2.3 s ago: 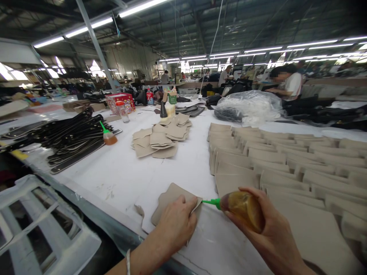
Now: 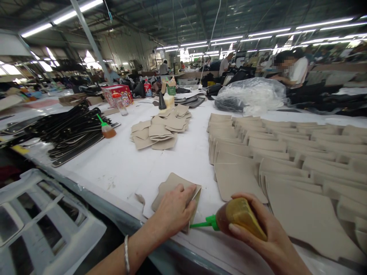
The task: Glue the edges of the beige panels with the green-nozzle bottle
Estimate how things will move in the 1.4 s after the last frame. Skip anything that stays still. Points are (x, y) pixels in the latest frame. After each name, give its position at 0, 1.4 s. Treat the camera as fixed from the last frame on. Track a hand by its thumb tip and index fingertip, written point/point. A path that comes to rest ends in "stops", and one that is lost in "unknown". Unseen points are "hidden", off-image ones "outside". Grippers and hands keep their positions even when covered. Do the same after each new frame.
green-nozzle glue bottle: (238, 218) (242, 193)
right hand: (233, 214)/(238, 196) (234, 197)/(243, 181)

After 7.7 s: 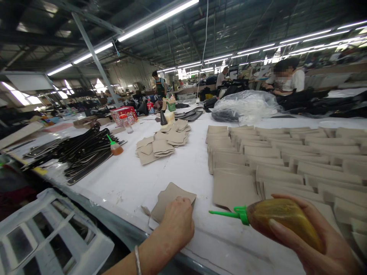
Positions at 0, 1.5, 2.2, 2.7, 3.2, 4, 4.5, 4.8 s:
green-nozzle glue bottle: hidden (223, 192) (223, 200) (224, 201) (222, 216) (222, 208) (224, 197) (224, 197)
left hand: (185, 217)/(187, 211) (185, 205)/(194, 200) (186, 205)/(193, 197) stops

